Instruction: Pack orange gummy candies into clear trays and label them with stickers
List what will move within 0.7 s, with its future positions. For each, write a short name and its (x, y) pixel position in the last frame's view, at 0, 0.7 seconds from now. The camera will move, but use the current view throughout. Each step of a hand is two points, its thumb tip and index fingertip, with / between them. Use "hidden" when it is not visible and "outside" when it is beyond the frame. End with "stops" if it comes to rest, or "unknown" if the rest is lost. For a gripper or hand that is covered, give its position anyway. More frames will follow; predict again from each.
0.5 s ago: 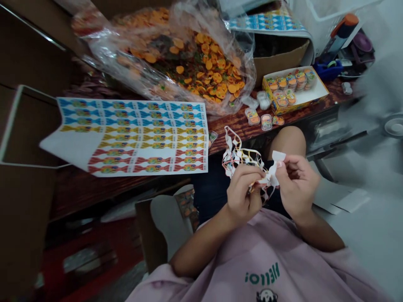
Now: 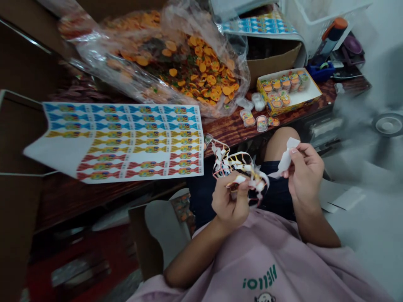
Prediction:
tangle of sticker waste strips: (238, 170) (221, 191)
red bow-shaped sticker: (285, 160) (294, 158)
left hand: (246, 182)/(245, 183) (222, 192)/(219, 190)
right hand: (291, 147)/(292, 152) (299, 149)/(302, 152)

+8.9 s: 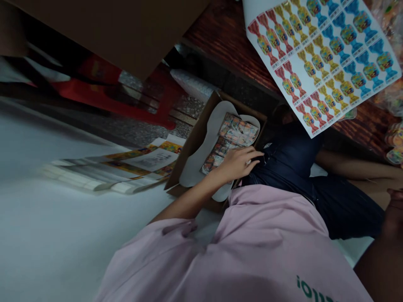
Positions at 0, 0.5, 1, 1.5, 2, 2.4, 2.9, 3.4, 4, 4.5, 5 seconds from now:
tangle of sticker waste strips: (247, 163) (244, 158) (241, 152) (243, 147) (313, 200) (334, 180) hidden hidden (350, 202) (350, 202) hidden
left hand: (260, 160)/(262, 160) (266, 162)/(264, 165) (254, 150)/(252, 154) (241, 139)/(246, 140) (319, 201)/(322, 198) (347, 187)/(349, 180) (315, 188)/(315, 189) (345, 188)/(342, 189) (369, 197)/(364, 195) (379, 175)/(363, 178) (340, 124)/(343, 109)

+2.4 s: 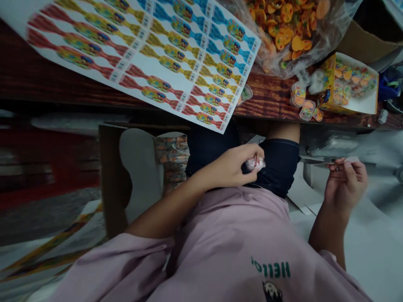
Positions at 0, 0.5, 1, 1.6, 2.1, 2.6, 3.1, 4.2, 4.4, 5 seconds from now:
tangle of sticker waste strips: (255, 164) hidden hidden (301, 164) (301, 164) hidden hidden hidden hidden hidden
red bow-shaped sticker: (337, 163) (337, 164) (341, 167) (359, 180) (339, 164) (319, 139) (306, 115) (291, 110) (293, 110) (300, 111)
clear tray with orange gummy: (245, 93) (245, 93) (245, 93) (245, 93) (245, 93) (243, 94) (269, 90) (296, 105) (300, 106) (302, 110)
left hand: (258, 169)/(259, 160) (261, 171)/(262, 173) (281, 160)/(279, 163) (316, 151)/(312, 151) (296, 137)/(287, 145) (244, 103)/(240, 86) (278, 98)/(268, 85) (292, 110)/(284, 115) (293, 112)/(284, 117) (294, 105)/(285, 108)
right hand: (345, 163)/(350, 163) (343, 164)/(344, 165) (347, 167)/(346, 168) (369, 180)/(367, 181) (347, 169)/(345, 165) (322, 152)/(318, 149) (310, 123)/(314, 121) (298, 115)/(304, 109) (304, 115)/(311, 111) (295, 120)/(310, 109)

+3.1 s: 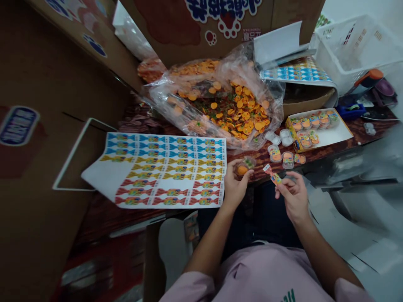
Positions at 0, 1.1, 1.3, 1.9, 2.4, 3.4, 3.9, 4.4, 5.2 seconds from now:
red bow-shaped sticker: (275, 178) (258, 183) (259, 183) (262, 185) (254, 189) (253, 189) (254, 187) (245, 195) (243, 191)
clear tray with orange gummy: (244, 168) (260, 180) (262, 181) (262, 186) (253, 189) (248, 192) (247, 192) (240, 192) (243, 191)
left hand: (252, 170)/(243, 162) (258, 185)/(259, 184) (258, 187)/(259, 185) (251, 190)/(252, 186) (247, 187)/(243, 181) (249, 191)/(257, 187) (242, 196)/(252, 189) (242, 199)/(248, 185) (240, 196)/(242, 194)
right hand: (279, 184)/(285, 178) (263, 188)/(268, 178) (265, 189)/(272, 179) (263, 191)/(271, 178) (252, 202)/(247, 190) (242, 197)/(258, 178) (257, 186)/(267, 176) (252, 205)/(240, 206) (246, 198)/(246, 188)

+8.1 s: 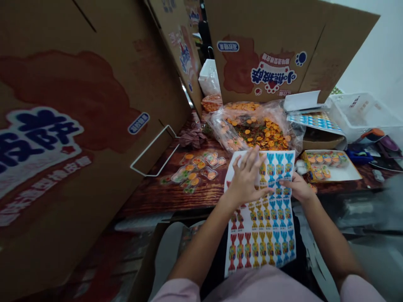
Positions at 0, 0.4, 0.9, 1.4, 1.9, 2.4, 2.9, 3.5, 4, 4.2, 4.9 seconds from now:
colorful sticker sheet: (261, 210) (264, 213) (254, 233) (251, 209) (251, 213) (278, 213) (263, 192) (260, 187) (256, 184) (255, 186) (253, 179)
yellow bow-shaped sticker: hidden hidden hidden hidden hidden (273, 175) (263, 151) (268, 148) (260, 142) (260, 143) (254, 168)
left hand: (273, 186)/(264, 154) (278, 175)/(272, 168) (274, 175)/(273, 162) (264, 185)/(258, 178) (261, 187)/(252, 184) (240, 167)/(235, 171) (220, 135)/(212, 147) (257, 141)/(253, 144) (257, 132)/(257, 137) (256, 133)/(258, 137) (198, 183)/(190, 178)
right hand: (279, 181)/(275, 177) (297, 174)/(294, 159) (283, 168)/(269, 149) (285, 173)/(267, 174) (285, 171)/(280, 184) (297, 152)/(294, 160) (281, 137)/(281, 146) (277, 136)/(277, 137) (260, 136)/(255, 135) (260, 138)/(256, 137) unknown

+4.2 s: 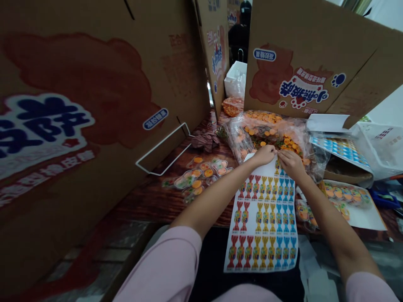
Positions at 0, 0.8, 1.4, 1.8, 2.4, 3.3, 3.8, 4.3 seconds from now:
yellow bow-shaped sticker: (278, 164) (268, 195) (256, 234) (241, 230) (252, 247) (266, 244) (261, 244) (265, 241)
second clear tray with orange gummy: hidden (195, 188) (193, 196) (244, 222) (254, 239) (264, 242) (259, 242) (260, 237)
left hand: (275, 151)/(275, 155) (202, 197)/(195, 188) (197, 203)/(191, 204) (242, 230)/(235, 221) (257, 253)/(260, 242) (261, 258)/(266, 248) (262, 249)/(263, 250) (258, 246)/(262, 245)

